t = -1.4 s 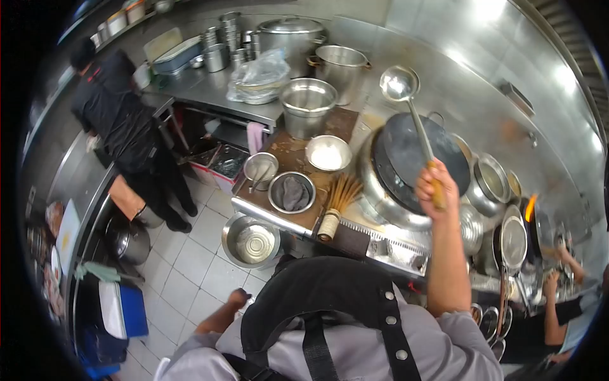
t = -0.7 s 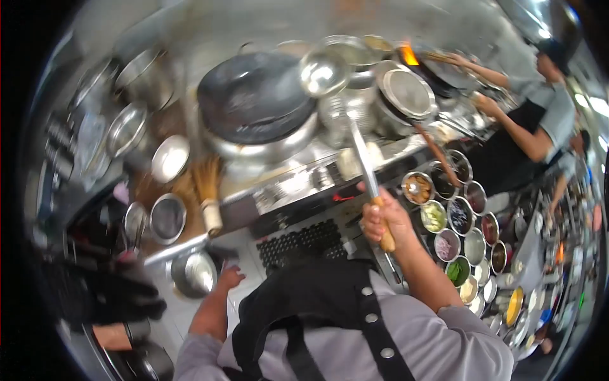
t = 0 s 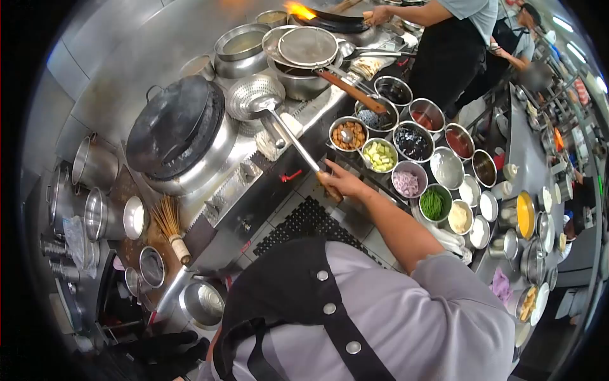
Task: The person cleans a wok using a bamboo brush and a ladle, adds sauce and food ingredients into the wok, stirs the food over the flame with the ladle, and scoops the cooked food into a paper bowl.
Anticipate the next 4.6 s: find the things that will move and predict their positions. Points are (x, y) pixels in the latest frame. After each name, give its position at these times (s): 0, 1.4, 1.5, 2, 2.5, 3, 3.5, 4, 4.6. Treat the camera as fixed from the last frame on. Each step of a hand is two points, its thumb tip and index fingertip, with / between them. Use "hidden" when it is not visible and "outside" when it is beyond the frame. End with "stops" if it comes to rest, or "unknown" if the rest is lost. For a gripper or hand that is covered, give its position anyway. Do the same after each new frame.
steel food bowl: (522, 304) (522, 304) (525, 302) (531, 312) (395, 238) (291, 203) (264, 222) (283, 208) (299, 175)
batch of fried yellow food chunks: (528, 304) (528, 304) (530, 305) (533, 314) (393, 244) (282, 210) (260, 230) (287, 202) (303, 171)
long steel serving spoon: (343, 139) (343, 139) (343, 139) (343, 139) (343, 139) (343, 139) (343, 139) (357, 139) (354, 139)
left hand: (265, 285)/(258, 279) (325, 276)/(321, 267) (326, 283)/(322, 273) (336, 276)/(332, 272) (362, 254)/(360, 246) (258, 230)/(250, 235) (259, 257)/(255, 262) (277, 235)/(274, 237) (283, 193)/(279, 193)
right hand: (324, 174)/(326, 159) (518, 320)/(515, 320) (523, 317)/(521, 318) (530, 331)/(530, 330) (423, 255)/(430, 260) (330, 196)/(330, 198) (363, 155)/(359, 140) (373, 148)/(364, 140) (366, 153)/(359, 145)

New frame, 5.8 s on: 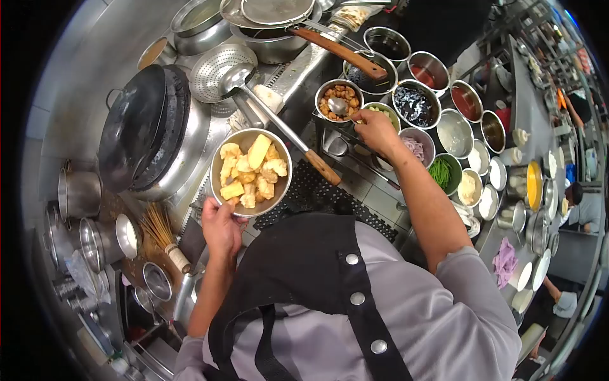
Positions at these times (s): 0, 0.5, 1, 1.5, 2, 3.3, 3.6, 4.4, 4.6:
steel ladle with wooden handle: (276, 120) (276, 120) (276, 120) (276, 120) (276, 120) (276, 120) (274, 118) (416, 132) (476, 217)
steel food bowl: (250, 172) (257, 168) (296, 131) (273, 154) (277, 166) (280, 153) (247, 176) (286, 176) (353, 190)
batch of fried yellow food chunks: (250, 170) (257, 166) (295, 131) (274, 152) (277, 164) (279, 153) (247, 176) (287, 175) (355, 188)
long steel serving spoon: (344, 110) (342, 106) (356, 99) (338, 113) stops
left hand: (229, 197)/(226, 197) (236, 195)/(232, 196) (268, 149)/(262, 151) (249, 181)/(244, 182) (253, 191)/(248, 191) (257, 179)/(251, 182) (233, 207)/(228, 209) (255, 191)/(250, 187) (313, 195)/(307, 190)
right hand: (358, 126)/(353, 118) (353, 118)/(347, 110) (379, 133)/(371, 121) (391, 148)/(391, 139) (376, 120)/(371, 115) (352, 113)/(346, 106) (335, 176)/(334, 154) (387, 252)/(405, 235) (416, 290)/(431, 276)

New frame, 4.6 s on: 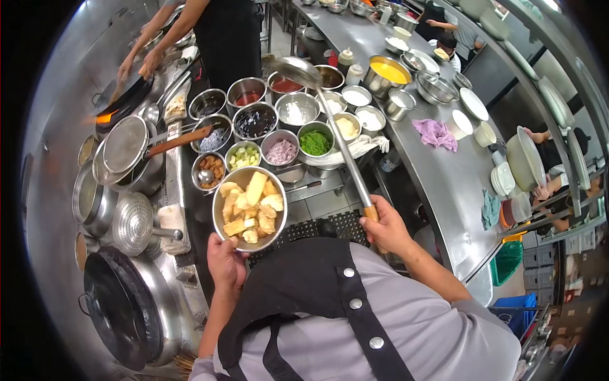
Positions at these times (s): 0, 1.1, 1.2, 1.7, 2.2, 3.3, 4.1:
steel ladle with wooden handle: (338, 135) (363, 91) (366, 87) (368, 86) (360, 87) (358, 89) (356, 95)
steel food bowl: (249, 209) (291, 140) (292, 138) (280, 147) (270, 148) (275, 146) (275, 146)
batch of fried yellow food chunks: (249, 207) (291, 140) (292, 138) (280, 146) (270, 147) (275, 145) (275, 145)
left hand: (232, 235)/(225, 236) (281, 163)/(277, 163) (282, 161)/(278, 160) (268, 170)/(264, 170) (261, 174)/(255, 173) stops
right hand: (361, 218)/(361, 200) (387, 103)/(381, 100) (392, 95)/(394, 98) (391, 99)/(386, 97) (380, 95)/(375, 97) (375, 97)/(372, 99) (373, 111)/(364, 110)

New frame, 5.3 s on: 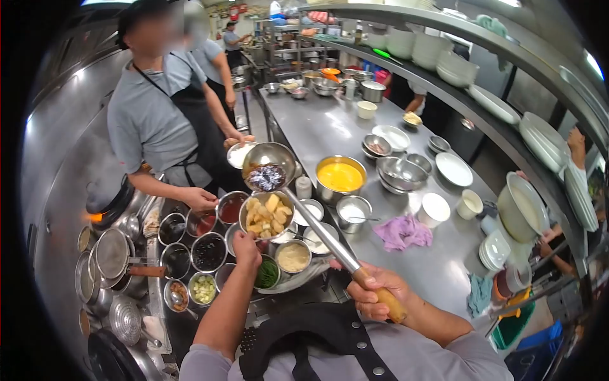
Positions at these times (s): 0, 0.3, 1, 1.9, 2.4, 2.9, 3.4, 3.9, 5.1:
steel ladle with wooden handle: (312, 224) (327, 300) hidden (114, 378) outside (122, 377) (125, 367) (127, 376) (320, 327)
steel food bowl: (266, 215) (273, 227) outside hidden outside hidden hidden hidden (317, 307)
batch of fried yellow food chunks: (266, 216) (273, 224) (170, 379) outside outside hidden hidden (116, 374) (116, 374)
left hand: (255, 229)/(248, 230) (256, 247)/(253, 243) outside unknown
right hand: (373, 276)/(340, 259) (380, 349)/(349, 327) unknown

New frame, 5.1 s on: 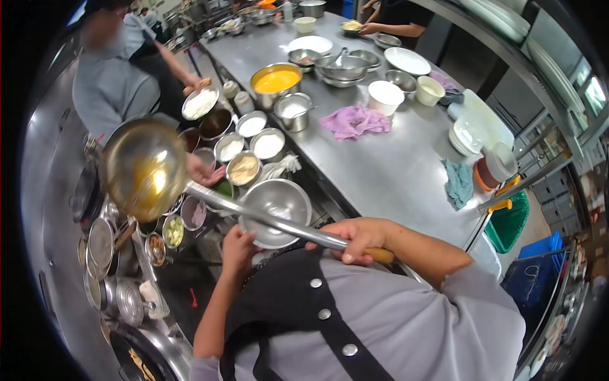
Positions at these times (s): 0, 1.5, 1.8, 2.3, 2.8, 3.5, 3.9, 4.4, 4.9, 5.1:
steel ladle with wooden handle: (243, 211) (279, 140) (292, 152) (312, 118) (285, 98) (296, 106) (271, 113) (259, 106) stops
steel food bowl: (275, 212) (442, 150) stops
steel pot of dark brown sauce: (216, 125) (216, 125) (216, 125) (216, 125) (219, 131) (211, 118) (199, 102) stops
left hand: (253, 230)/(252, 231) (250, 320)/(248, 316) (234, 279)/(236, 276) (234, 241)/(235, 239) (210, 128)/(211, 130) (202, 118)/(201, 117) (188, 106)/(187, 105) (188, 108)/(185, 114) (187, 110)/(187, 105) (187, 112)/(187, 109)
right hand: (349, 262)/(310, 246) (323, 231)/(295, 207) (317, 232)/(300, 203) (324, 184)/(320, 163) (316, 147)/(309, 136) (331, 143)/(323, 138) (306, 127)/(295, 129) (288, 114)/(276, 120) stops

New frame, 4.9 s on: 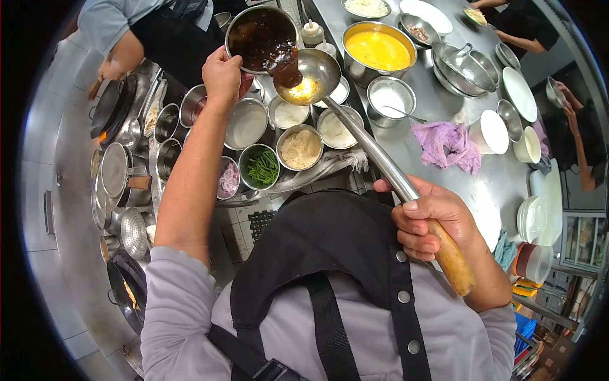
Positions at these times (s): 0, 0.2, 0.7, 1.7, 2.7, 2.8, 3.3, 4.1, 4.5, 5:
steel ladle with wooden handle: (366, 143) (364, 141) (360, 104) (367, 115) (349, 115) (281, 132) (113, 304) (118, 285) (119, 276) (120, 275)
steel pot of dark brown sauce: (262, 40) (257, 41) (264, 61) (274, 68) stops
small steel seasoning spoon: hidden hidden hidden (272, 115) (268, 118) (256, 127) hidden hidden hidden hidden
left hand: (239, 57)/(241, 49) (239, 60)/(239, 54) (252, 70)/(251, 67) (267, 126)/(268, 117) (263, 119)/(258, 111) (249, 192)/(245, 185) (254, 324)/(261, 319) (134, 330)/(134, 329) (131, 297)/(132, 299) (120, 302)/(122, 302)
right hand: (412, 205)/(383, 184) (413, 210)/(385, 187) (422, 195)/(378, 155) (425, 210)/(391, 172) (405, 211)/(378, 174) (345, 223)/(323, 184) (133, 318)/(125, 301) (128, 287)/(122, 278) (129, 276)/(123, 270) (131, 276)/(124, 268)

